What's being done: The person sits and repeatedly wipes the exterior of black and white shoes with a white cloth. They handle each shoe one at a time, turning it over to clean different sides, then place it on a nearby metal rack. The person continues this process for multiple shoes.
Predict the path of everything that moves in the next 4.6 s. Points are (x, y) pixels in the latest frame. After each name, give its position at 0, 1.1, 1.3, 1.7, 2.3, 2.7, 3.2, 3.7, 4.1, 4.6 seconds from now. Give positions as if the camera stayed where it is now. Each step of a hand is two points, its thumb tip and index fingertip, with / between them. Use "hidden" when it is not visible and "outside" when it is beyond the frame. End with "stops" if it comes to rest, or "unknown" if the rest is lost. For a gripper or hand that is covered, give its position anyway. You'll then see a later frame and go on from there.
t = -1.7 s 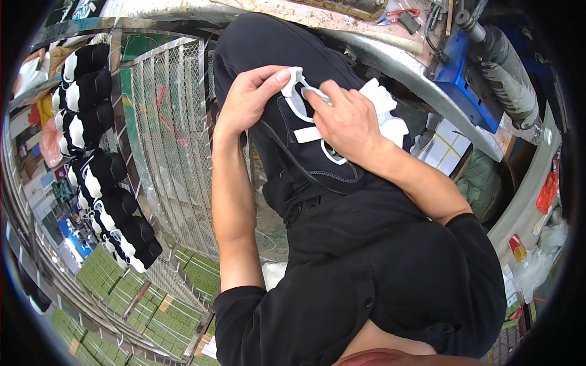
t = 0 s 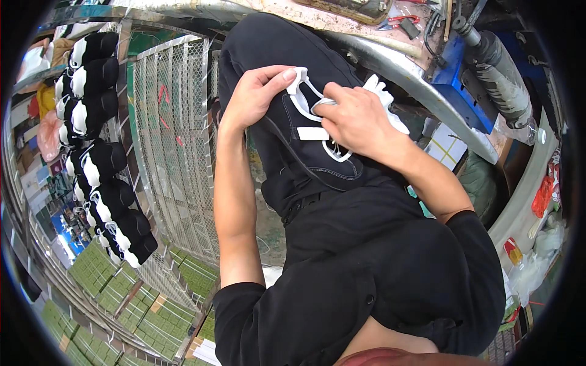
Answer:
black and white shoe: (313, 135) (180, 223) (154, 284) (146, 268) stops
black and white shoe: hidden hidden hidden hidden hidden hidden (263, 70) (310, 63) (336, 33) outside
left hand: (292, 72)/(301, 75) (209, 253)/(175, 276) (181, 276)/(187, 311) (153, 262)/(158, 279) unknown

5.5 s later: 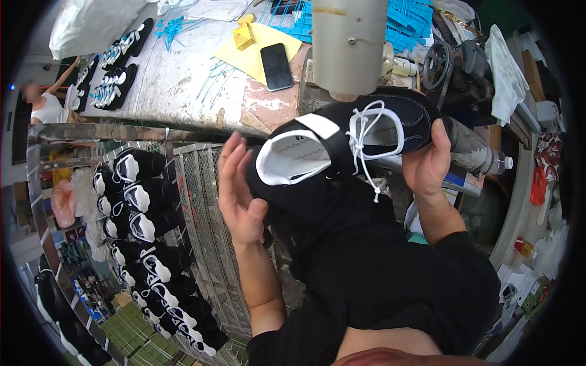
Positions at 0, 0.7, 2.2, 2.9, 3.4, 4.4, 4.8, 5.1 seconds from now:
black and white shoe: (341, 142) (314, 144) (378, 148) (395, 151) (402, 157) (313, 171) (322, 178) (289, 216)
left hand: (271, 192)/(243, 146) (247, 179)/(233, 137) (294, 128)/(302, 112) (297, 147)/(303, 123) (298, 161)/(303, 132) (290, 208)/(264, 199) (274, 185)/(266, 169) (261, 201)/(261, 186)
right hand: (441, 121)/(413, 95) (391, 116)/(365, 105) (452, 176)/(449, 134) (465, 190)/(477, 130) (502, 167)/(473, 117) (386, 146)/(366, 108) (386, 198)/(387, 163) (357, 184)/(359, 170)

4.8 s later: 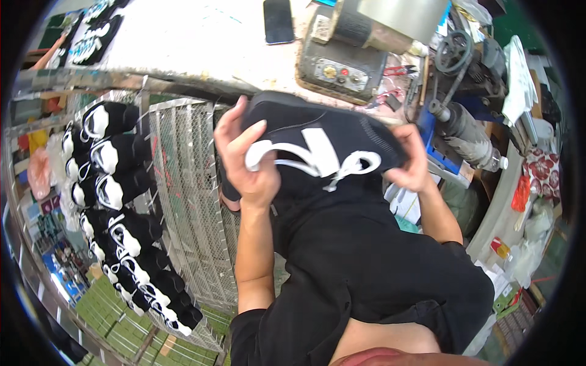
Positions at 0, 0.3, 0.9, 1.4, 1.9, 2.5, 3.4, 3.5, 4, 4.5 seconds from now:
black and white shoe: (320, 142) (275, 183) (282, 177) (316, 244) (325, 246) (328, 250) (330, 255) stops
small dark lighter: (394, 102) (394, 102) (394, 112) (343, 199) (355, 210) (369, 208) (367, 199) (366, 198) (361, 200) (361, 179)
left hand: (266, 145)/(260, 123) (245, 163)/(246, 145) (290, 170)/(282, 168) (332, 220)/(335, 215) (340, 220)/(342, 221) (345, 219)/(351, 219) (344, 222)/(338, 231) (345, 223)/(340, 232) (345, 221)/(350, 224) (345, 223)/(338, 232)
right hand: (387, 173)/(390, 136) (354, 154)/(358, 139) (388, 112)/(395, 107) (346, 199)/(339, 189) (358, 210)/(348, 204) (374, 203)/(351, 203) (372, 206)/(353, 204) (373, 198)/(351, 198) (369, 201)/(351, 203) (370, 181)/(352, 179)

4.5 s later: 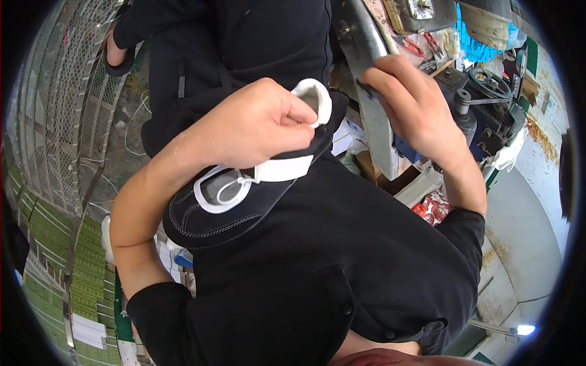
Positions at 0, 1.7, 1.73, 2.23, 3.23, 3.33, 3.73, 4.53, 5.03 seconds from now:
black and white shoe: (255, 181) (269, 85) stops
small dark lighter: (368, 89) (416, 56) stops
left hand: (304, 136)/(286, 146) (288, 78)/(290, 72) (289, 76)/(290, 68) (281, 71)/(275, 62) (277, 57)/(279, 49) (278, 57)/(281, 51) (282, 60)/(283, 57) stops
right hand: (377, 99)/(368, 79) (302, 114)/(308, 49) (302, 113)/(307, 48) (287, 110)/(296, 47) (287, 98)/(294, 46) (286, 98)/(294, 46) (286, 99)/(295, 46) (291, 95)/(291, 46) (290, 94)/(293, 47)

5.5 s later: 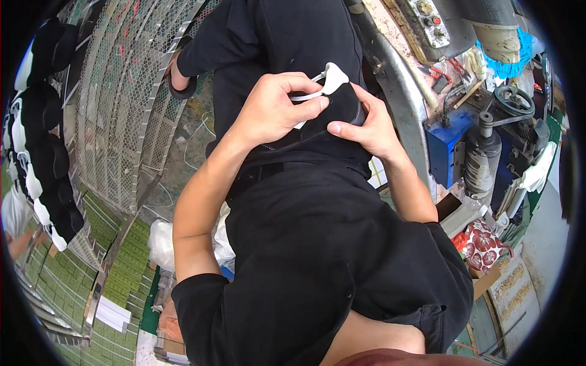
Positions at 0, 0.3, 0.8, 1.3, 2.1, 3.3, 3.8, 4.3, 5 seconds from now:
black and white shoe: (311, 121) (311, 120) (311, 120) (310, 118) (309, 120) hidden (41, 229) (26, 209) (29, 206)
left hand: (321, 101)/(323, 97) (320, 101)/(321, 100) (321, 101)/(324, 97) (320, 100)/(327, 95) (315, 104)/(324, 98) (69, 255)/(56, 273) (50, 225)/(44, 231) (34, 206)/(24, 213) unknown

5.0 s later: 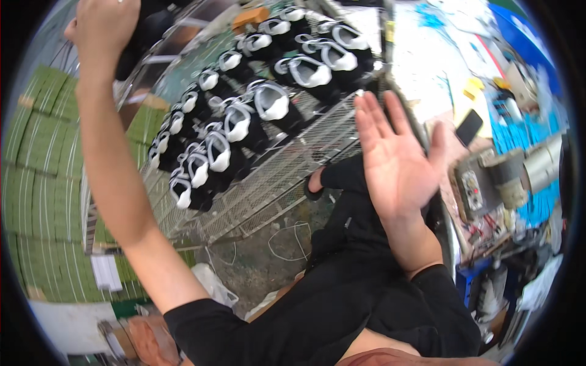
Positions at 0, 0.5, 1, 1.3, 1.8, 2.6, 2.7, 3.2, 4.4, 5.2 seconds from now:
black and white shoe: (142, 32) outside (465, 132) (425, 191) (410, 210) (408, 209) (409, 209) (412, 210) (411, 208) (411, 214)
left hand: outside outside (380, 129)/(377, 117) (382, 216)/(378, 207) (397, 204)/(399, 194) (397, 201)/(403, 197) (394, 203)/(399, 200) (405, 206)/(416, 208) (409, 221)/(417, 225) (392, 246)/(393, 207)
right hand: (449, 126)/(393, 93) (415, 150)/(412, 126) (449, 186)/(440, 175) (471, 191)/(456, 175) (433, 189)/(438, 183) (421, 220)/(420, 221) (430, 220)/(429, 223) (419, 205)/(418, 215) (415, 212)/(412, 214) (435, 179)/(439, 169)

